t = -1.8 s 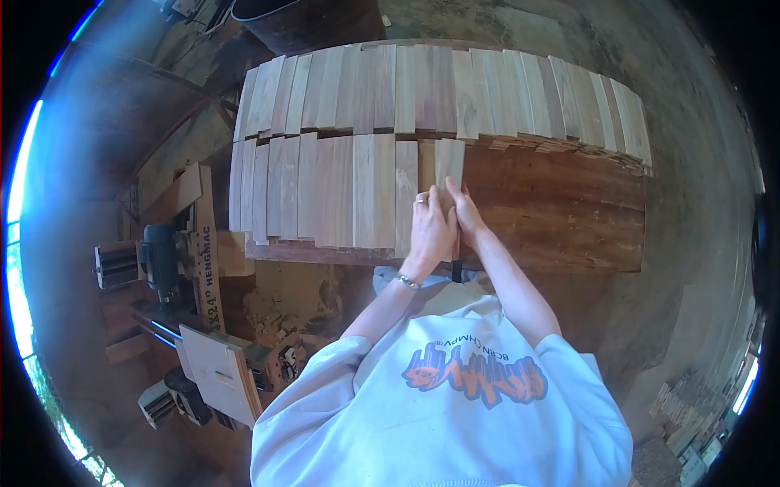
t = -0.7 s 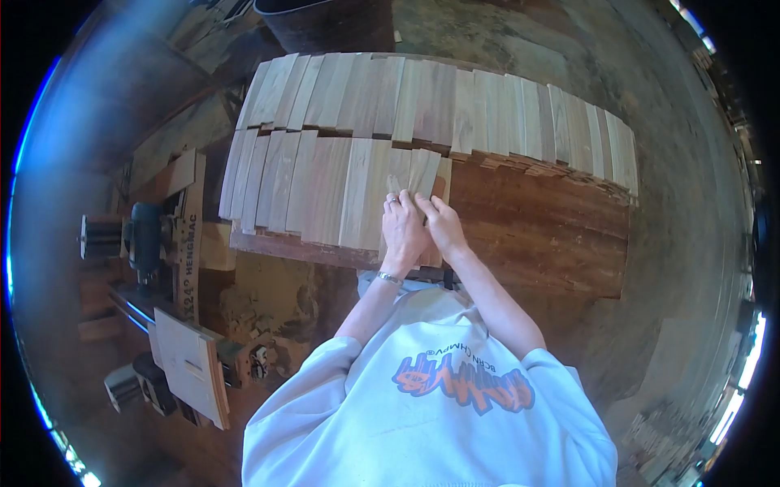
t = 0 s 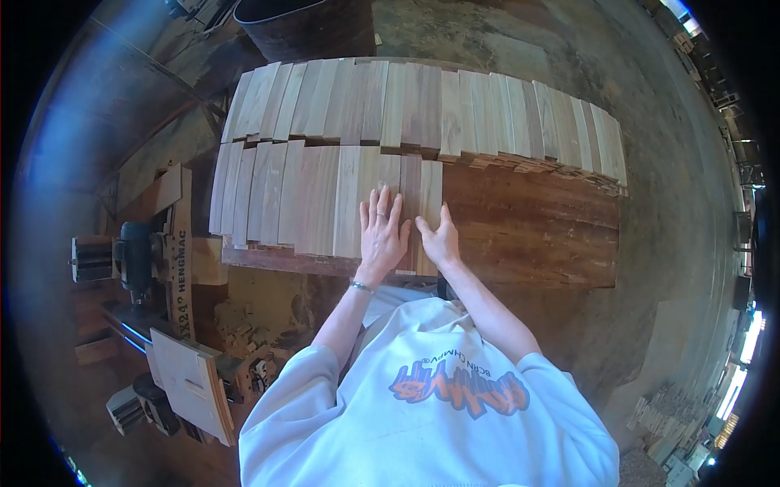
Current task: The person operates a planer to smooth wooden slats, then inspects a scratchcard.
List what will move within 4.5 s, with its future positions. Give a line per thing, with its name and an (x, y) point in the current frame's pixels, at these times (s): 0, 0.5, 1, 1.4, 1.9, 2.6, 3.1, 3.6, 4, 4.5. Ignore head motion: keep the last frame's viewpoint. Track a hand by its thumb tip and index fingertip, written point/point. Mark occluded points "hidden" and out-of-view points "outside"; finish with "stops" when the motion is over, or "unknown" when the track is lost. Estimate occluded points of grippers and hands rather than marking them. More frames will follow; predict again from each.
left hand: (407, 223)/(397, 196) (412, 235)/(400, 201) (398, 240)/(398, 201) (395, 248)/(405, 214) (432, 347)/(450, 329) (448, 464)/(457, 462) (453, 486)/(458, 483) (437, 443)/(439, 436) (424, 443)/(427, 434) (429, 443)/(429, 433)
right hand: (417, 221)/(446, 203) (418, 212)/(445, 197) (419, 207)/(444, 201) (444, 286)/(469, 281) (378, 448)/(378, 445) (381, 475)/(376, 470) (387, 486)/(381, 480) (371, 468)/(367, 460) (366, 456)/(361, 452) (389, 468)/(386, 460)

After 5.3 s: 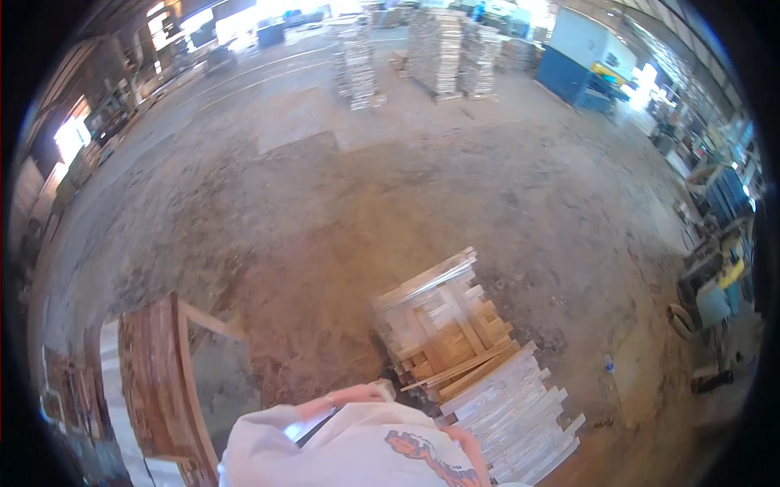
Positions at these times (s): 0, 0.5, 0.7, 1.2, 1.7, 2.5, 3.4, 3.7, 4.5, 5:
colorful scratchcard: hidden hidden hidden hidden hidden (522, 466) (515, 486) (530, 464) (521, 461) (584, 433)
colorful scratchcard with exposed numbers: hidden hidden hidden hidden hidden (496, 459) (537, 443) (553, 454) (516, 480) hidden
left hand: (383, 403)/(383, 403) (359, 403)/(359, 401) (368, 398)/(368, 395) (373, 405)/(373, 399) (384, 413)/(379, 408) (516, 440)/(514, 440) (532, 439)/(550, 434) (539, 465)/(544, 458) (525, 463)/(544, 453) (599, 425)/(601, 420)
right hand: (434, 430)/(437, 437) (446, 447)/(445, 446) (443, 456)/(448, 450) (435, 466)/(434, 467) outside (519, 474)/(519, 467) outside (497, 485)/outside (514, 477)/(513, 446) (470, 454)/(481, 455)

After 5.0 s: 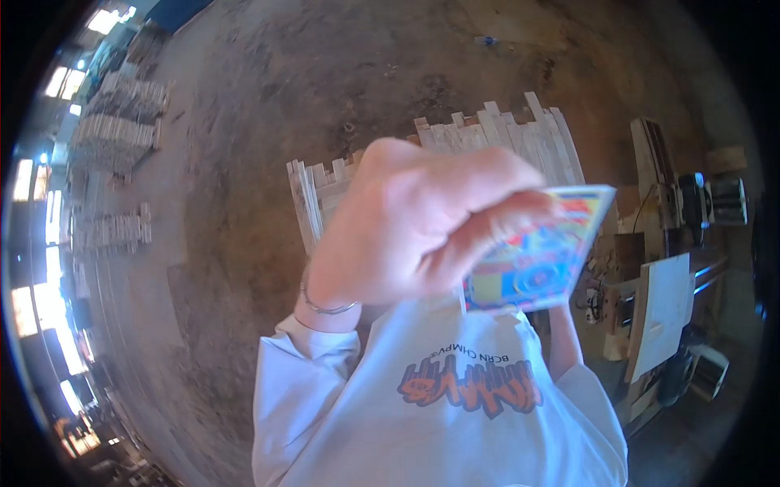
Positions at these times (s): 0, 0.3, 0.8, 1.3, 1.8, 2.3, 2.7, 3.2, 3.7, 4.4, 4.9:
colorful scratchcard: (536, 252) (596, 320) (597, 350) (603, 358) (575, 381) (555, 399) (513, 279) (472, 295) (476, 205) stops
left hand: (546, 209)/(538, 187) (555, 201)/(550, 187) (563, 229)/(560, 216) (548, 244)/(547, 232) (526, 257)/(526, 243) (540, 286)/(541, 272) (525, 241)/(528, 230) (454, 276)/(452, 275) (472, 185)/(472, 184) (467, 215)/(472, 211) (470, 204)/(474, 201)
right hand: (509, 257)/(518, 240) (504, 278)/(508, 265) (497, 292)/(497, 279) (513, 319)/(505, 307) (507, 311)/(507, 304) (496, 301)/(494, 291) (523, 264)/(508, 240) (470, 295)/(471, 290) (476, 221)/(473, 222) stops

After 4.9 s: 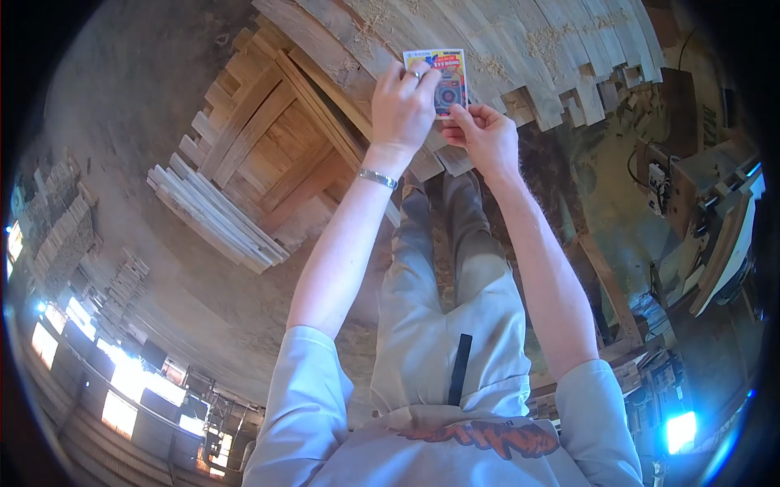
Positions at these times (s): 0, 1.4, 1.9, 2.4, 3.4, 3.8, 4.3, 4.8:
colorful scratchcard: (439, 83) (448, 45) (460, 50) (451, 43) (457, 42) (468, 50) (466, 50) (450, 41)
left hand: (429, 85)/(436, 76) (461, 73)/(466, 70) (456, 44)/(459, 43) (461, 53)/(463, 51) (460, 48)/(463, 46) (465, 42)/(469, 40) (460, 32)/(466, 30) (467, 59)/(468, 55)
right hand: (455, 107)/(452, 114) (477, 71)/(494, 77) stops

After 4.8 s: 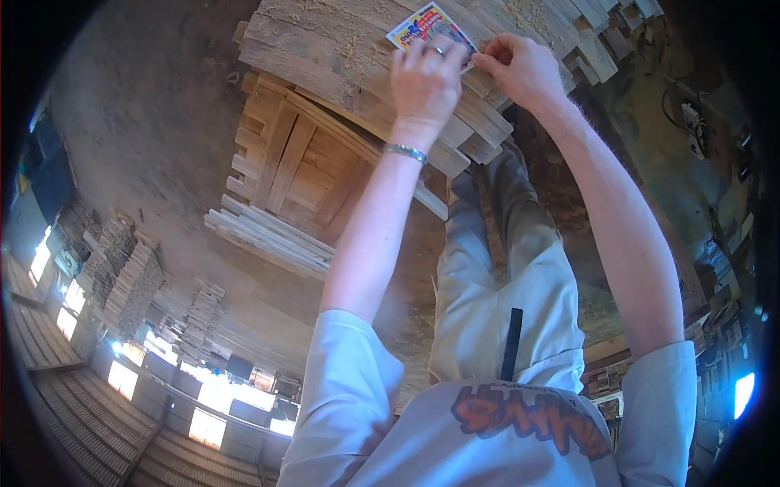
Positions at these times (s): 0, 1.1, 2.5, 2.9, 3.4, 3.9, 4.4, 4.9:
left hand: (454, 53)/(454, 48) (455, 49)/(456, 46) (422, 56)/(424, 55) (426, 59)/(431, 59) (434, 57)/(436, 56) (445, 65)/(446, 67) (415, 55)/(420, 52) (442, 76)/(444, 75)

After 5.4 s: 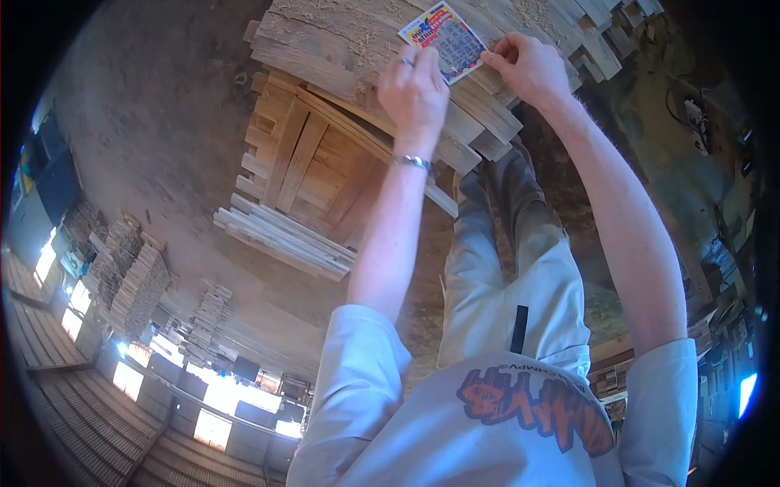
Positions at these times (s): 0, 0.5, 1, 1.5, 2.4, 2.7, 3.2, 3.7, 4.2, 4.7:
left hand: (433, 58)/(435, 61) (439, 64)/(439, 63) (440, 70)/(445, 68) (429, 58)/(432, 59) (451, 69)/(455, 71) (453, 72)/(457, 69) (442, 29)/(447, 25) (421, 47)/(427, 43) (423, 61)/(431, 55) (426, 56)/(435, 49)

